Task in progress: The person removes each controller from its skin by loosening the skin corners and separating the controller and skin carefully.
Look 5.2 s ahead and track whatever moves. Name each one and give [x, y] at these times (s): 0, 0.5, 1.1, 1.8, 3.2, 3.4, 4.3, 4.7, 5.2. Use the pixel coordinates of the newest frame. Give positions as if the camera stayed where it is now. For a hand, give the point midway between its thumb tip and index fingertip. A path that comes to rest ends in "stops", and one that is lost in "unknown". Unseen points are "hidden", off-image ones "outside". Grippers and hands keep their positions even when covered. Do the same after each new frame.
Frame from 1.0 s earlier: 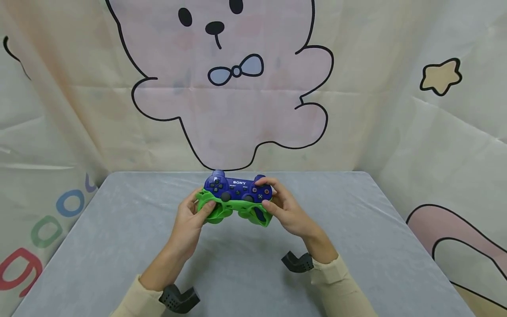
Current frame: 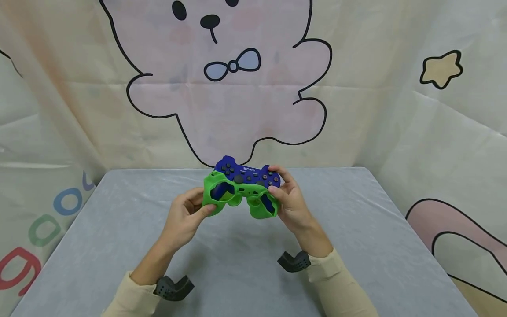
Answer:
blue game controller: [247, 179] [246, 179] [244, 175] [248, 174] [241, 180] [242, 179] [245, 176] [236, 186] [238, 183]
green silicone controller skin: [241, 194] [238, 196] [235, 191] [238, 187] [237, 197] [238, 196] [238, 192] [228, 203] [237, 200]
left hand: [221, 199] [219, 202] [211, 205] [211, 187] [207, 199] [208, 197] [215, 205] [215, 205] [213, 194]
right hand: [272, 177] [271, 180] [269, 179] [272, 175] [267, 177] [268, 177] [271, 176] [261, 190] [266, 178]

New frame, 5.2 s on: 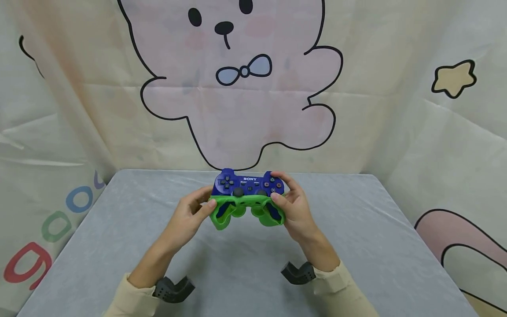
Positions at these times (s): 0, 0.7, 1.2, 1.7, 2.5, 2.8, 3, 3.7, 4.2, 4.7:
blue game controller: [249, 187] [231, 174] [231, 172] [231, 173] [241, 181] [240, 178] stops
green silicone controller skin: [247, 203] [237, 189] [240, 188] [239, 187] [247, 199] [245, 194] stops
right hand: [276, 182] [271, 182] [276, 181] [275, 186] [281, 197] [280, 192] [281, 191] [280, 189] [282, 189] [279, 186]

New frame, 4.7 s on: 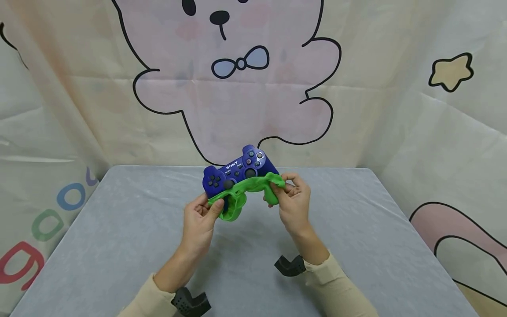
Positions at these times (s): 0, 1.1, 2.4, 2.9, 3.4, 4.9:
blue game controller: [236, 172] [247, 183] [285, 153] [274, 148] [248, 158] [239, 174]
green silicone controller skin: [245, 187] [234, 208] [230, 205] [230, 223] [231, 227] [228, 224]
left hand: [227, 193] [224, 190] [217, 193] [223, 205] [222, 204] [218, 200]
right hand: [277, 181] [271, 174] [310, 155] [297, 149] [268, 156] [256, 164]

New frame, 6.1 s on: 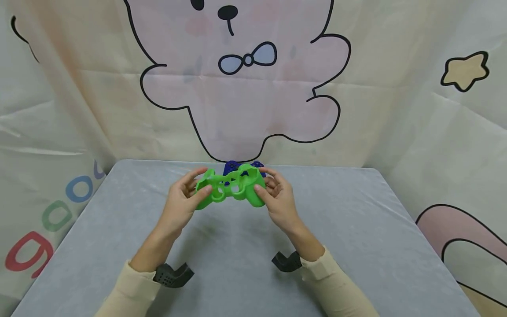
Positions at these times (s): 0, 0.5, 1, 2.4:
green silicone controller skin: [230, 185] [233, 192] [243, 196] [231, 211]
left hand: [211, 177] [211, 182] [226, 191] [217, 203]
right hand: [260, 177] [258, 186] [269, 185] [256, 206]

